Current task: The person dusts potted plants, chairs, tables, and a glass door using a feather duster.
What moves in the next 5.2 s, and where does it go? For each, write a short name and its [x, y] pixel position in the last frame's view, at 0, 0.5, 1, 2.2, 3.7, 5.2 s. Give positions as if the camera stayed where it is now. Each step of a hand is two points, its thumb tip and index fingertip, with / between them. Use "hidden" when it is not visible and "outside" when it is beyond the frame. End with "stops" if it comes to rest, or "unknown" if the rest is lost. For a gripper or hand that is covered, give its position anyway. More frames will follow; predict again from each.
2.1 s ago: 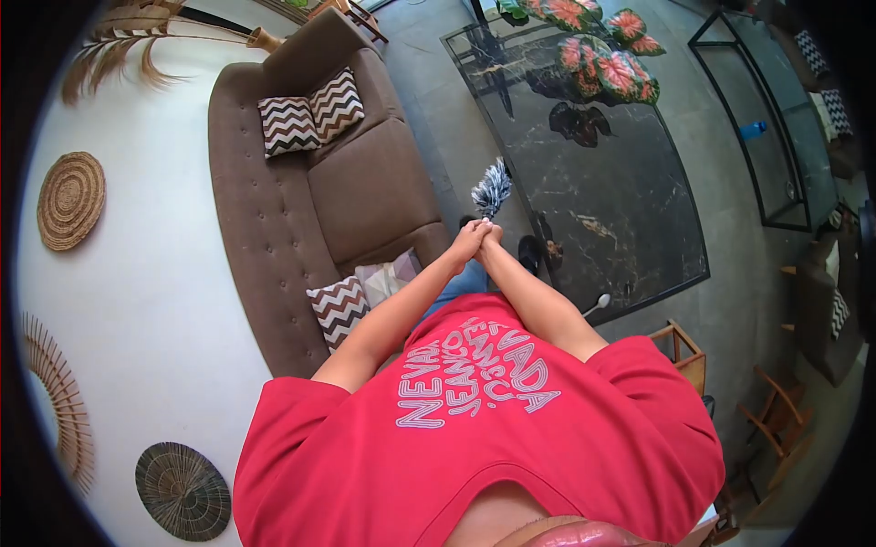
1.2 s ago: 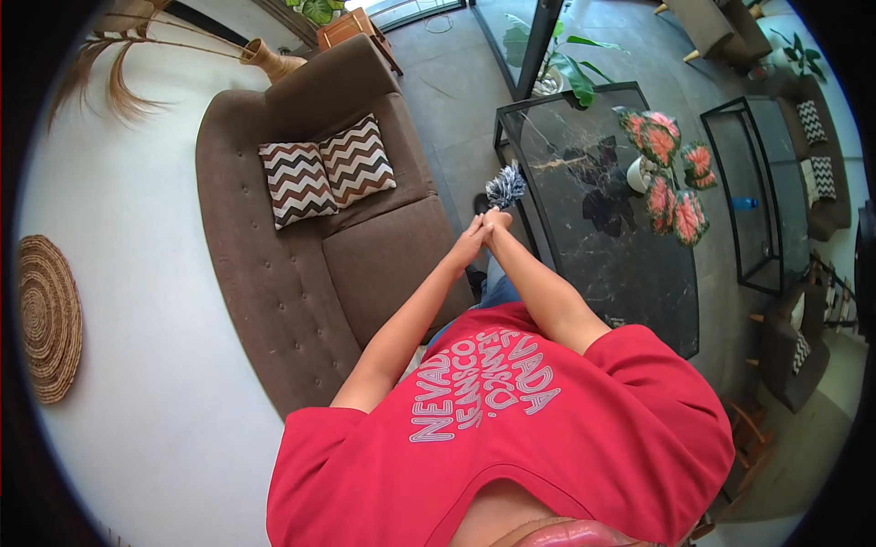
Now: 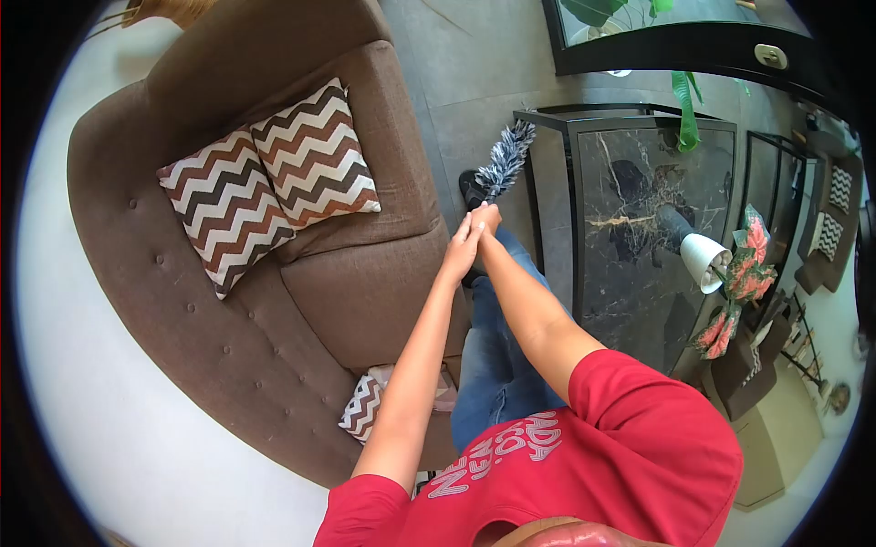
black and white feather duster: [504, 164] [525, 193] [532, 202] [544, 214] [553, 349] [551, 428]
left hand: [481, 222]/[470, 212] [514, 273]/[503, 256] [519, 295]/[509, 279] [541, 308]/[532, 293] [545, 404]/[539, 390] [536, 457]/[535, 445]
right hand: [484, 201]/[484, 209] [523, 243]/[524, 244] [538, 245]/[540, 245] [551, 256]/[552, 255] [551, 374]/[552, 372] [542, 433]/[540, 433]

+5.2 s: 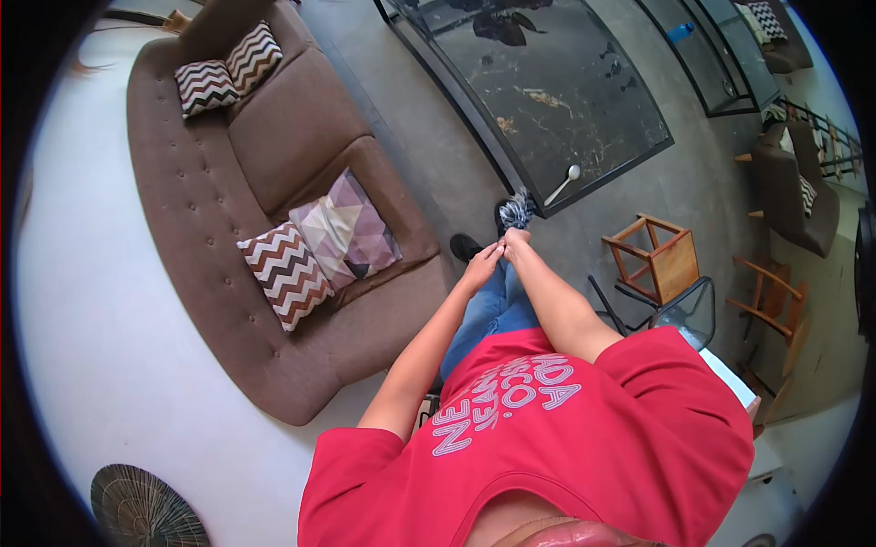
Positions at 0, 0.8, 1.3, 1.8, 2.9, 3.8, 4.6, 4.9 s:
black and white feather duster: [516, 213] [492, 170] [449, 74] outside outside outside outside outside
left hand: [500, 246]/[498, 243] [445, 180]/[457, 186] [400, 57]/[414, 72] [338, 14]/[354, 29] outside outside outside outside
right hand: [510, 232]/[506, 232] [470, 178]/[465, 180] [431, 77]/[427, 77] [369, 7]/[366, 11] outside outside outside outside

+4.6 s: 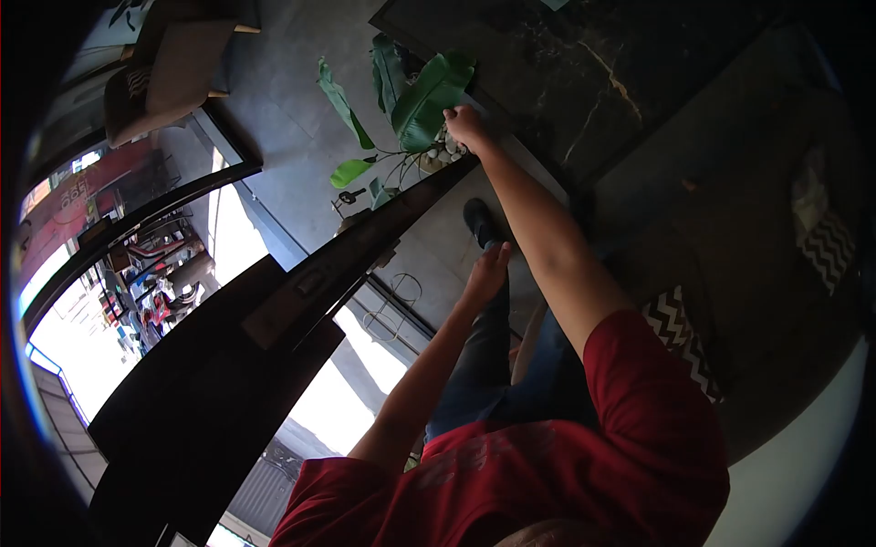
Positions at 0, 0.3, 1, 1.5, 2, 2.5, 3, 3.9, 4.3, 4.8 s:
black and white feather duster: [453, 139] [465, 122] [464, 108] [505, 151] [552, 198] [572, 230] [540, 193] [426, 86] [464, 113] [457, 115]
left hand: [506, 245]/[505, 253] [516, 263]/[515, 267] [530, 260]/[529, 263] [528, 251]/[532, 257] [544, 249]/[546, 259] [560, 256]/[566, 269] [554, 231]/[555, 242] [472, 138]/[468, 130] [493, 161]/[501, 161] [505, 172]/[498, 168]
right hand: [442, 110]/[445, 124] [472, 137]/[476, 149] [468, 116]/[472, 128] [522, 172]/[524, 184] [572, 236]/[572, 246] [609, 311]/[610, 306] [608, 293]/[604, 285] [456, 113]/[465, 125] [475, 130]/[483, 137] [473, 135]/[479, 142]

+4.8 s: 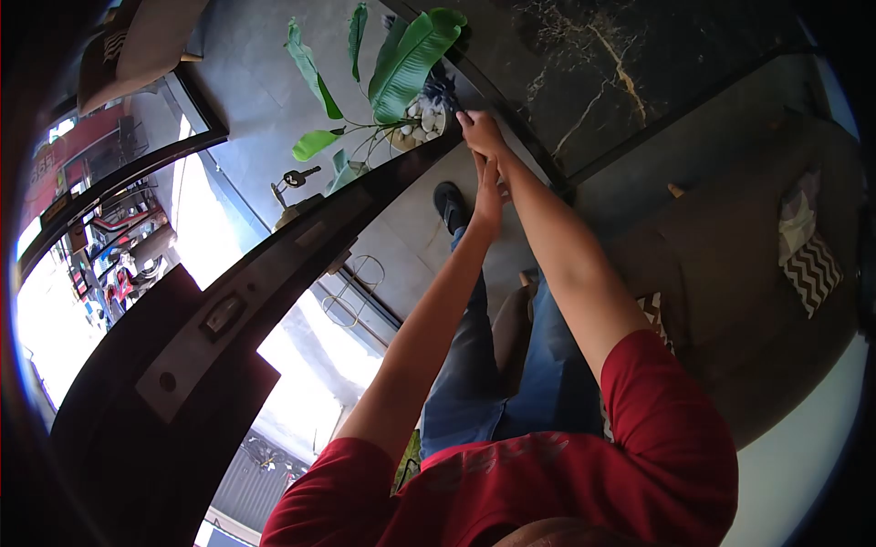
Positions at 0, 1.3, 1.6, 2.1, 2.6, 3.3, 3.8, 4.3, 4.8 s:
black and white feather duster: [439, 89] [537, 193] [529, 193] [470, 120] [451, 85] [445, 89] [455, 114] [469, 133] [529, 195]
left hand: [490, 157]/[481, 151] [553, 245]/[541, 237] [538, 246]/[527, 235] [491, 210]/[480, 203] [485, 192]/[478, 189] [490, 183]/[501, 185] [503, 216]/[508, 211] [495, 256]/[502, 251] [479, 244]/[483, 224]
right hand: [456, 112]/[461, 120] [558, 239]/[561, 248] [543, 239]/[542, 252] [483, 161]/[485, 174] [455, 97]/[459, 110] [455, 105]/[453, 119] [490, 164]/[480, 169] [491, 208]/[478, 217] [522, 251]/[511, 245]

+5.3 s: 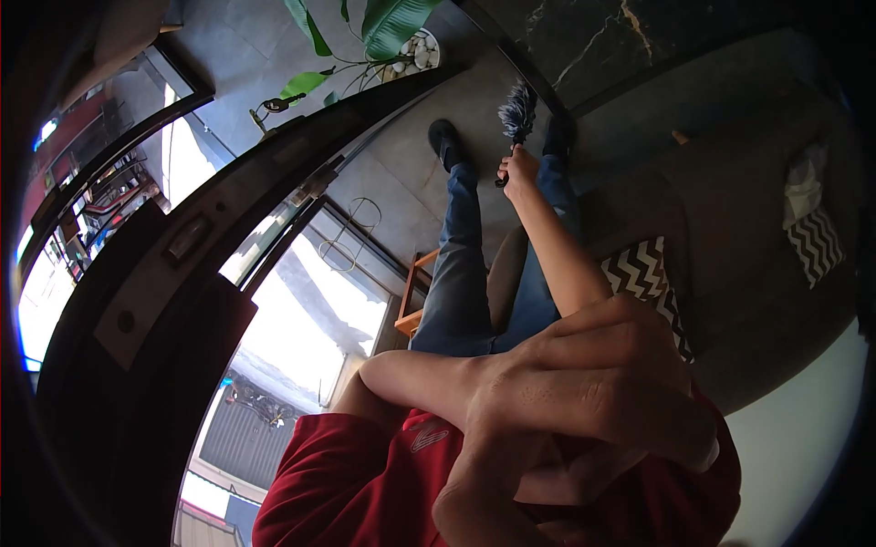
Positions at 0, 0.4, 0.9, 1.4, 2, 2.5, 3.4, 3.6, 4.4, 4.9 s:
black and white feather duster: [517, 114] [514, 107] [501, 88] [463, 39] [449, 24] [445, 48] [523, 133] [514, 134] [501, 93] [525, 188]
left hand: [626, 480]/[682, 473] [626, 434]/[686, 407] [496, 137]/[493, 123] [477, 108]/[482, 110] [471, 81]/[483, 85] [500, 112]/[472, 108] [516, 205]/[497, 187] [513, 185]/[495, 177] [512, 146]/[498, 146] [476, 222]/[461, 174]
right hand: [517, 144]/[510, 147] [512, 139]/[507, 139] [512, 111]/[506, 123] [479, 63]/[479, 75] [457, 43]/[458, 59] [464, 84]/[465, 101] [511, 177]/[496, 186] [502, 160]/[488, 170] [504, 126]/[494, 137] [576, 270]/[577, 266]

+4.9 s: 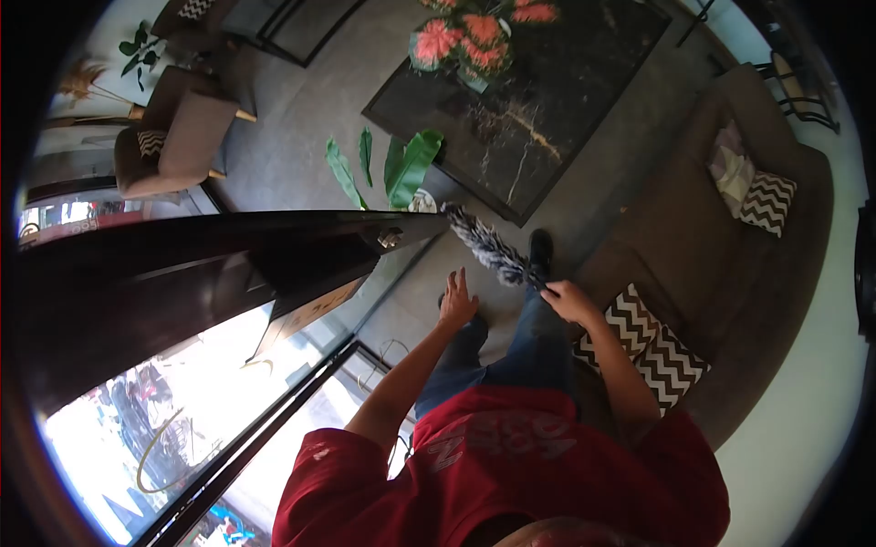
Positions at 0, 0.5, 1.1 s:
black and white feather duster: [495, 252] [554, 325] [650, 225]
left hand: [478, 298]/[462, 268] [493, 297]/[499, 282] [579, 205]/[586, 181]
right hand: [542, 290]/[544, 291] [648, 380]/[639, 369] [701, 264]/[703, 257]

